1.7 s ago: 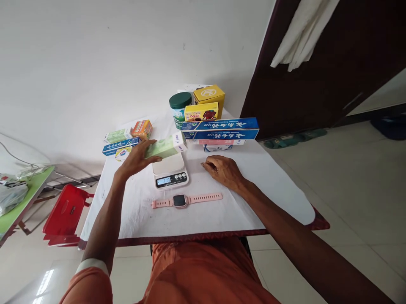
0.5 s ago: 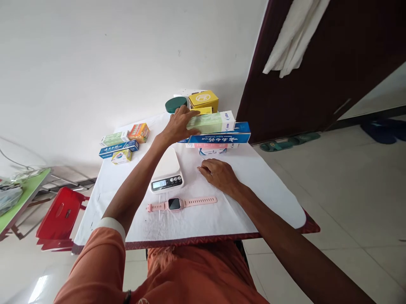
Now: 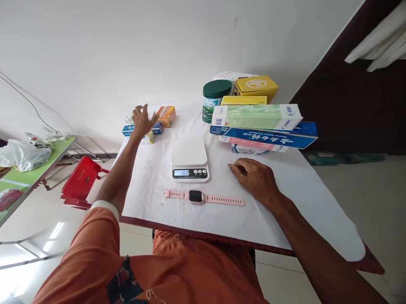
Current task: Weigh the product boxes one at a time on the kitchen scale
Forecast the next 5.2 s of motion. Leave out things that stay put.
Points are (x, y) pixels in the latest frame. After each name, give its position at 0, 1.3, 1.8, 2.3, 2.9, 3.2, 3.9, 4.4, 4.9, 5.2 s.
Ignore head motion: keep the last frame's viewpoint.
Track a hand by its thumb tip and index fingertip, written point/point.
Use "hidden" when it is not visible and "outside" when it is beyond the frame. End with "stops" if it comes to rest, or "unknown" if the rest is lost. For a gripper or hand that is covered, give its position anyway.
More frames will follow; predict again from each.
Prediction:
blue toothpaste box: (142, 130) (147, 134) (155, 124) (190, 149) (191, 149) (190, 149) (271, 167) (275, 168) (263, 159) (263, 159)
left hand: (160, 116)/(150, 106) (154, 138)/(149, 133) (164, 128)/(159, 118) (200, 156)/(195, 143) (178, 144)/(172, 129) (182, 158)/(180, 143) (243, 169)/(248, 153) (245, 165)/(250, 151) (231, 164)/(233, 147) (158, 148)/(150, 136)
right hand: (231, 165)/(237, 173) (231, 165)/(238, 173) (232, 165)/(237, 172) (233, 165)/(237, 173) (232, 165)/(237, 172) (233, 166)/(239, 173) outside/(368, 160) (362, 145)/(331, 160) (271, 154)/(286, 173) (267, 156)/(282, 173)

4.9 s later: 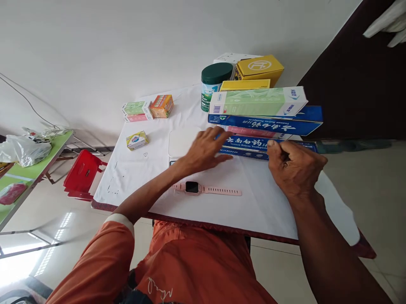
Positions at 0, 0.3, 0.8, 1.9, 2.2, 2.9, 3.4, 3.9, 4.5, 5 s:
yellow and white soap box: (138, 140) (138, 140) (140, 140) (184, 140) (184, 140) (203, 134) (275, 140) (271, 140) stops
left hand: (228, 154)/(231, 136) (154, 140)/(145, 127) (145, 145)/(139, 137) (172, 136)/(165, 121) (175, 139)/(168, 125) (203, 147)/(196, 128) (269, 150)/(275, 129) (241, 139)/(237, 123) (170, 109)/(158, 104) (169, 117)/(156, 112)
right hand: (269, 142)/(284, 161) (265, 144)/(280, 162) (263, 144)/(276, 160) (265, 143)/(276, 160) (265, 143)/(276, 161) (270, 140)/(281, 158) (308, 134)/(303, 131) (280, 138)/(280, 130) (290, 137)/(290, 131) (290, 136)/(288, 135)

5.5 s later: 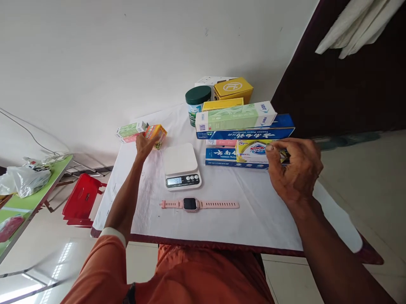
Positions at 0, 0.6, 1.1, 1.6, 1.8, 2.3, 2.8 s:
small orange box: (156, 135) (179, 155) (176, 157) (179, 154) (180, 154) (182, 119) (187, 119)
left hand: (159, 135)/(149, 132) (181, 163)/(171, 145) (151, 146)/(143, 132) (185, 163)/(174, 144) (182, 162)/(173, 146) (182, 118)/(172, 116) (187, 124)/(179, 116)
right hand: (267, 147)/(268, 148) (269, 147)/(271, 147) (273, 146)/(274, 145) (273, 146)/(273, 146) (274, 145)/(273, 147) (277, 144)/(275, 146) (279, 143)/(277, 146)

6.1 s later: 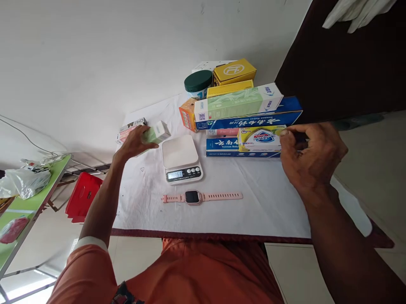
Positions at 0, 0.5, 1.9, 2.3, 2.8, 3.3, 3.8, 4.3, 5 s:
green and white toothpaste box: (150, 135) (174, 146) (228, 134) (266, 123) (254, 126) stops
pink and white toothpaste box: (129, 133) (129, 133) (129, 133) (129, 133) (129, 133) (133, 134) (135, 138) (163, 144) (179, 152)
left hand: (157, 145)/(152, 133) (178, 157)/(175, 144) (222, 150)/(213, 124) (256, 136)/(250, 116) (194, 128)/(184, 109) (145, 138)/(135, 131) (140, 143)/(134, 137) (165, 152)/(161, 139) (181, 153)/(171, 122)
right hand: (281, 136)/(282, 131) (280, 136)/(282, 133) (282, 134)/(282, 134) (314, 129)/(301, 121) (266, 142)/(302, 105) (270, 145)/(299, 110) (273, 141)/(296, 110) (273, 138)/(295, 110) (272, 138)/(296, 110)

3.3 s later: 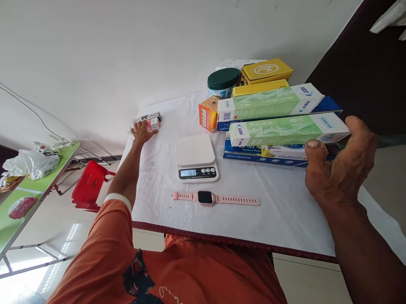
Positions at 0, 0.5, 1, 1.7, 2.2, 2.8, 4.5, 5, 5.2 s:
green and white toothpaste box: (285, 130) (287, 129) (286, 129) (286, 129) (286, 128) (287, 135) (294, 133) (290, 136) (286, 137)
pink and white toothpaste box: (147, 127) (148, 130) (181, 138) (199, 149) (197, 146) (307, 109) (305, 112) (304, 111) (300, 112)
black and white R&O box: (148, 118) (148, 118) (148, 118) (148, 118) (148, 118) (148, 118) (149, 120) (161, 121) (183, 133)
left hand: (157, 131)/(148, 124) (152, 136)/(147, 129) (182, 147)/(178, 134) (202, 149)/(193, 117) (190, 157)/(188, 144) (294, 129)/(275, 104) (151, 125)/(149, 119) (162, 129)/(163, 119) (181, 142)/(186, 128)
right hand: (304, 151)/(347, 115) (309, 147)/(340, 115) (310, 143)/(340, 115) (309, 143)/(341, 115) (306, 142)/(342, 115) (306, 139)/(355, 111) (285, 152)/(364, 103) (288, 152)/(369, 106) (287, 151)/(365, 107)

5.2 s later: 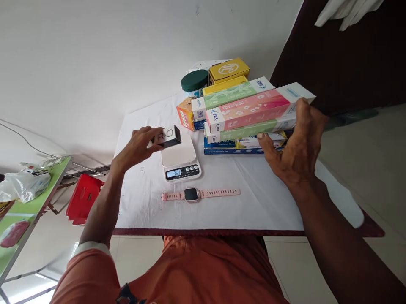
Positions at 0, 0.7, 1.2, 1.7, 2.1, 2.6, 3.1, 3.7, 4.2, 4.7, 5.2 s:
black and white R&O box: (162, 139) (177, 154) (176, 154) (178, 153) (185, 121) (251, 66) (241, 87) (238, 93) stops
left hand: (162, 147)/(165, 133) (181, 162)/(183, 138) (164, 154)/(154, 131) (175, 160)/(176, 148) (185, 140)/(176, 118) (244, 90)/(232, 78) (231, 103)/(222, 81) (194, 131)/(180, 102) (203, 131)/(194, 106) (198, 131)/(192, 107) (198, 125)/(189, 98)
right hand: (252, 144)/(300, 100) (253, 141)/(297, 99) (253, 141)/(298, 100) (254, 138)/(297, 98) (259, 136)/(302, 95) (260, 135)/(302, 93) (259, 134)/(299, 93) (255, 138)/(310, 95) (256, 137)/(306, 95) (258, 135)/(302, 97) (259, 135)/(303, 96)

